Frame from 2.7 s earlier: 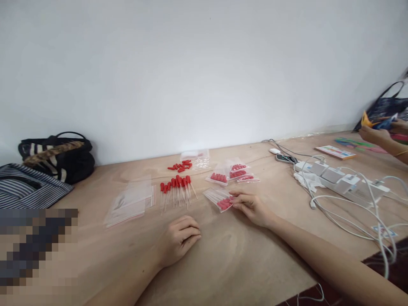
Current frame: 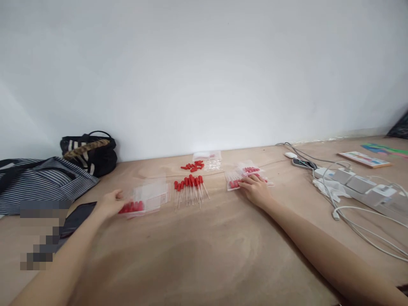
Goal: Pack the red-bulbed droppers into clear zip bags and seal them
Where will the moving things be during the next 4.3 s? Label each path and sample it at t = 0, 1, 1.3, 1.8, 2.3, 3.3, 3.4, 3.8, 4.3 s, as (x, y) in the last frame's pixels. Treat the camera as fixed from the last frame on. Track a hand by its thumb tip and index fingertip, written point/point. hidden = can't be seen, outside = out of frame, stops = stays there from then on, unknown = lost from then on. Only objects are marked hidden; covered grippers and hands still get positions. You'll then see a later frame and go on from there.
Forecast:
clear zip bag of red droppers: (237, 180) (274, 178) (268, 180) (275, 179) stops
clear zip bag with red strip: hidden (148, 198) (148, 196) (143, 189) (208, 259) (201, 232) stops
red-bulbed dropper: hidden hidden hidden (206, 186) (214, 191) (239, 203) (238, 203) (236, 204) (224, 216)
left hand: (138, 190)/(128, 192) (155, 197)/(157, 197) (158, 196)/(158, 197) (149, 181)/(150, 182) (205, 237)/(206, 223) (230, 248)/(218, 206) (229, 247)/(218, 206) (229, 246)/(218, 207) (227, 242)/(219, 206)
right hand: (245, 187)/(238, 188) (282, 183)/(282, 186) (266, 186)/(263, 185) (204, 188)/(207, 182) unknown

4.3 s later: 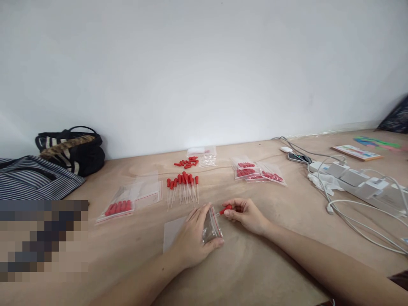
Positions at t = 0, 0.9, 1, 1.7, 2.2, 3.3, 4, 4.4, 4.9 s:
clear zip bag with red strip: (194, 231) (198, 230) (198, 230) (195, 229) (197, 232) (201, 230) (205, 225) stops
red-bulbed dropper: (217, 216) (212, 232) (210, 233) (197, 234) (197, 234) (197, 234) (197, 234) hidden hidden
red-bulbed dropper: (197, 189) (197, 189) (197, 189) (197, 189) (200, 188) (232, 204) (219, 220) (210, 228) (206, 232)
left hand: (221, 241)/(213, 204) (206, 247)/(204, 214) (207, 247)/(205, 215) (201, 247)/(203, 220) (199, 254)/(206, 224) (203, 249)/(209, 223) (208, 243)/(213, 220) (206, 241)/(211, 222) (204, 243)/(208, 224)
right hand: (224, 213)/(222, 208) (222, 226)/(220, 220) (221, 227)/(220, 222) (217, 207)/(216, 209) (203, 184)/(199, 183) (241, 197)/(234, 199) (226, 221)/(224, 216) (223, 224)/(217, 211) (223, 217)/(215, 203)

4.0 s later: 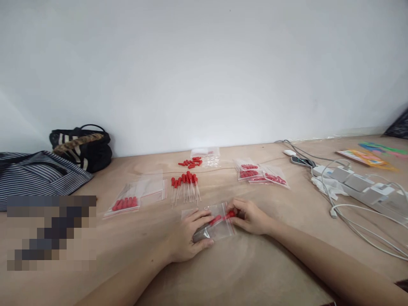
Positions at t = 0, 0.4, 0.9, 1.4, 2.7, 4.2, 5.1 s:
red-bulbed dropper: (222, 219) (213, 226) (209, 230) (209, 230) hidden hidden hidden
red-bulbed dropper: hidden hidden hidden (197, 187) (244, 196) hidden hidden
red-bulbed dropper: hidden hidden hidden hidden hidden (217, 183) (236, 186)
left hand: (211, 241)/(216, 219) (209, 239)/(214, 221) (207, 241)/(211, 223) (199, 252)/(206, 228) (198, 240)/(206, 223) (199, 242)/(206, 219) (199, 243)/(205, 218)
right hand: (229, 220)/(227, 216) (226, 223)/(220, 210) (226, 216)/(218, 203) (193, 188)/(198, 177) (246, 187)/(249, 181) (211, 184)/(211, 184) (241, 167)/(242, 175)

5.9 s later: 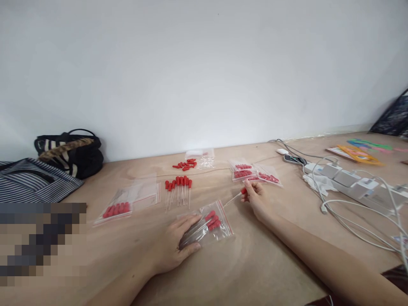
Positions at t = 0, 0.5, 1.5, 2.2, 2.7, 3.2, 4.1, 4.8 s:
red-bulbed dropper: (235, 198) (216, 209) (204, 215) (198, 218) hidden hidden hidden hidden
red-bulbed dropper: hidden hidden hidden hidden hidden (188, 193) (196, 190) (235, 205)
right hand: (246, 180)/(246, 188) (226, 197)/(225, 201) (208, 220)/(205, 213) (216, 214)/(208, 213) (219, 218)/(214, 220) (217, 220)/(213, 221) (200, 177)/(204, 178) (247, 188)/(249, 190)

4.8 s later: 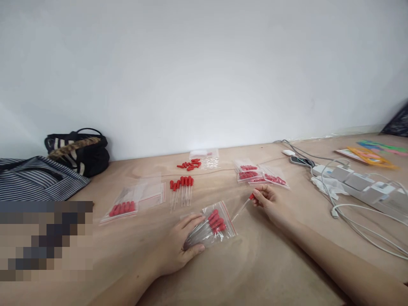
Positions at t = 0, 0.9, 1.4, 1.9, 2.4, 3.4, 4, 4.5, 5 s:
clear zip bag with red strip: (209, 225) (209, 225) (209, 225) (208, 227) (213, 236) (222, 195) (218, 196) stops
red-bulbed dropper: (243, 207) (242, 207) (227, 224) (213, 233) hidden hidden hidden hidden hidden
left hand: (201, 245)/(205, 219) (201, 246)/(207, 219) (201, 246)/(207, 219) (202, 247)/(207, 219) (208, 256)/(215, 231) (219, 217)/(219, 223) (207, 216)/(211, 213) (209, 210)/(212, 209) (207, 209)/(212, 209)
right hand: (254, 189)/(255, 191) (253, 192)/(255, 194) (241, 215)/(242, 216) (224, 234)/(226, 231) (232, 246)/(237, 226) (223, 211)/(222, 209) (238, 211)/(233, 208) (234, 202)/(233, 205) (231, 203)/(229, 207)

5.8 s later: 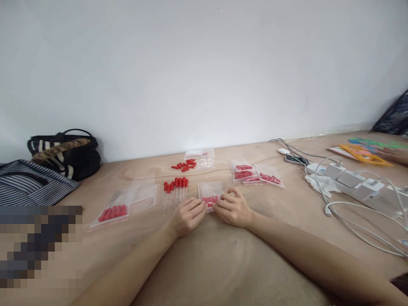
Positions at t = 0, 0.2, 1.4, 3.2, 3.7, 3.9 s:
clear zip bag with red strip: (210, 196) (212, 197) (208, 196) (122, 197) (110, 201) (110, 201)
clear zip bag with red strip: hidden hidden hidden (145, 194) (141, 195) (135, 186)
left hand: (205, 210)/(210, 210) (203, 209)/(208, 208) (202, 209)/(209, 207) (122, 188)/(119, 186) (148, 197)/(152, 192) (139, 180)/(141, 177)
right hand: (216, 207)/(215, 207) (218, 207)/(216, 208) (212, 206)/(212, 207) (230, 205)/(225, 206) stops

